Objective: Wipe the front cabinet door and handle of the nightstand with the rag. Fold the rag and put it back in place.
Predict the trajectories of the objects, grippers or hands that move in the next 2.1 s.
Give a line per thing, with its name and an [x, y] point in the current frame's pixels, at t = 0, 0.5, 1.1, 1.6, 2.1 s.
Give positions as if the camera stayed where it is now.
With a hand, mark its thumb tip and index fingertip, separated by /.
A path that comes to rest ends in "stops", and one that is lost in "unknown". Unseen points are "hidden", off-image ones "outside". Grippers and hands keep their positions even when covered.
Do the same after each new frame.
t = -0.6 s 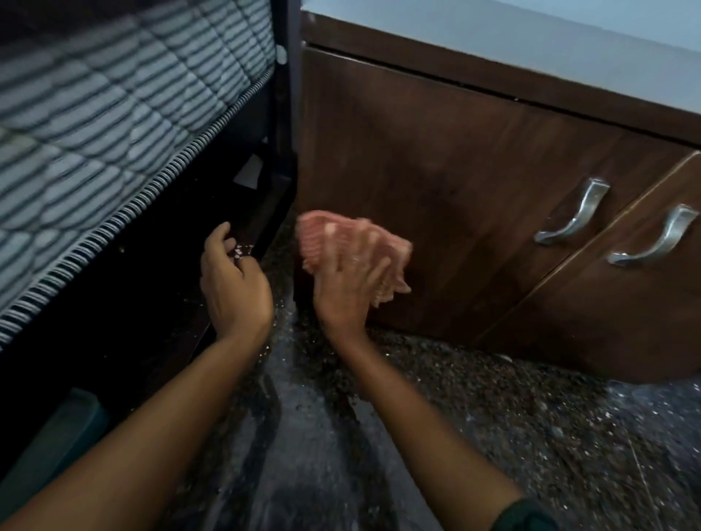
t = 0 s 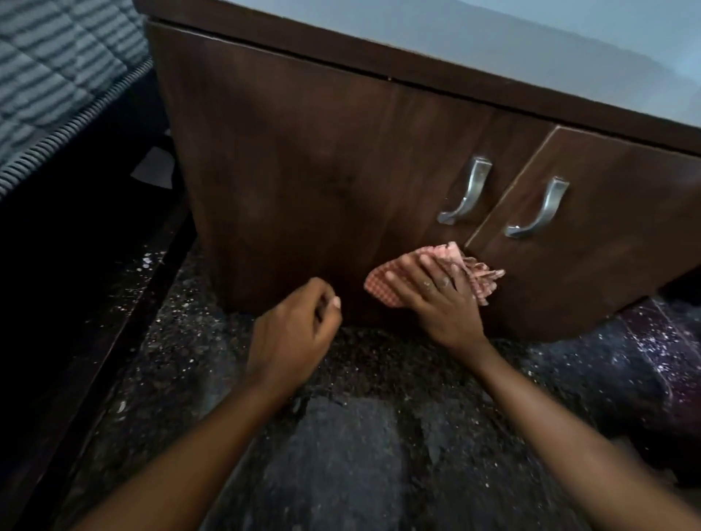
red checkered rag: [432, 276] [521, 332] [484, 345] outside hidden
left hand: [338, 300]/[334, 302] [368, 321]/[373, 316] [448, 315]/[450, 332] outside unknown
right hand: [414, 293]/[389, 267] [510, 357]/[485, 324] [558, 314]/[476, 307] outside outside

